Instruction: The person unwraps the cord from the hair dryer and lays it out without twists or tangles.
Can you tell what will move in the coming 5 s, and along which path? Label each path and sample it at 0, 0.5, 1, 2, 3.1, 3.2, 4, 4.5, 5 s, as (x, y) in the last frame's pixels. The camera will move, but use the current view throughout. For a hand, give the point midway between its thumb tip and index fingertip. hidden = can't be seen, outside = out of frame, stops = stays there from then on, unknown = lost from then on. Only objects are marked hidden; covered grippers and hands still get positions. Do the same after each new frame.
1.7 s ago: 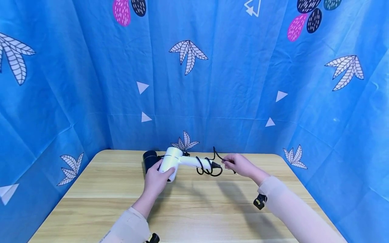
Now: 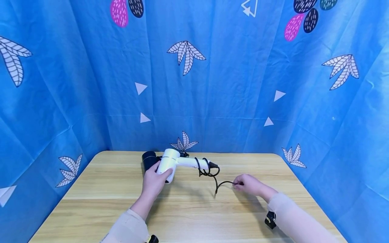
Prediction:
right hand: (232, 189) (234, 191) (234, 193) (231, 185) (222, 176) (222, 176) (217, 175) (213, 175) (212, 178)

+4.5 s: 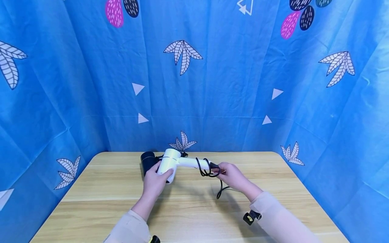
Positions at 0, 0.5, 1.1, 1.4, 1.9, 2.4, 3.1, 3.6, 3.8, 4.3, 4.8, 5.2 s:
white hair dryer with black cord: (179, 162) (179, 162) (176, 160) (175, 160) (172, 160) (173, 160) (177, 162) (178, 162) (178, 162) (176, 160) (174, 159) (172, 158)
left hand: (164, 165) (165, 165) (161, 165) (159, 166) (157, 165) (158, 165) (161, 166) (162, 165) (162, 165) (161, 164) (158, 164) (156, 164)
right hand: (212, 174) (211, 177) (210, 177) (211, 176) (213, 170) (216, 163) (215, 155) (212, 158) (210, 162) (208, 173) (209, 176) (210, 177)

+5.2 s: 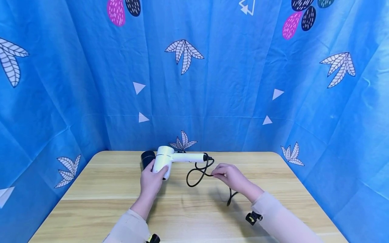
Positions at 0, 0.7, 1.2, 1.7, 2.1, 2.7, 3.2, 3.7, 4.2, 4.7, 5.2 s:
white hair dryer with black cord: (172, 157) (171, 158) (173, 161) (174, 163) (173, 163) (173, 162) (171, 162) (168, 160) (165, 159) (161, 157) (155, 157)
left hand: (157, 163) (155, 164) (157, 166) (158, 166) (158, 167) (157, 166) (155, 166) (152, 165) (149, 165) (145, 164) (139, 163)
right hand: (210, 177) (214, 172) (216, 165) (219, 159) (223, 156) (231, 152) (233, 153) (236, 154) (236, 152) (236, 150) (241, 147)

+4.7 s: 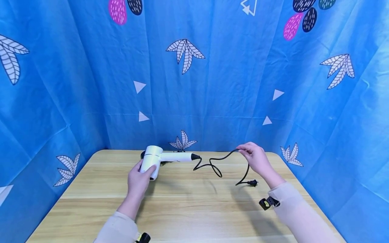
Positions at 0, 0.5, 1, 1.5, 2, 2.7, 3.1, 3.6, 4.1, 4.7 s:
white hair dryer with black cord: (161, 157) (156, 156) (149, 154) (140, 154) (132, 153) (125, 153) (122, 154) (118, 154) (113, 158) (109, 164)
left hand: (145, 163) (139, 162) (131, 161) (122, 160) (112, 160) unknown
right hand: (236, 150) (241, 147) (248, 144) (256, 144) (258, 146) (259, 149) (264, 150) (271, 150) (273, 156) (274, 166)

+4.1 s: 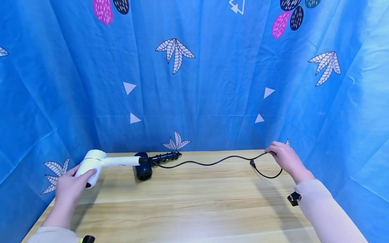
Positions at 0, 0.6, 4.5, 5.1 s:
white hair dryer with black cord: (104, 162) (100, 169) (95, 195) (93, 197)
left hand: (82, 165) (77, 172) unknown
right hand: (266, 153) (267, 163) (260, 195) (260, 196)

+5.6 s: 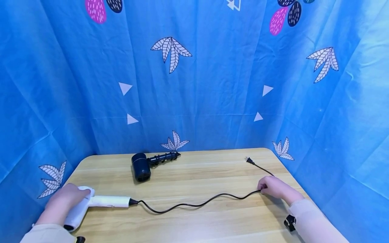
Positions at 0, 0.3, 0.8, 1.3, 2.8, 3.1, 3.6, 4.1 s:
right hand: (259, 193) (258, 192) (257, 191) (255, 188) (222, 176) (214, 173) (205, 169) (199, 164)

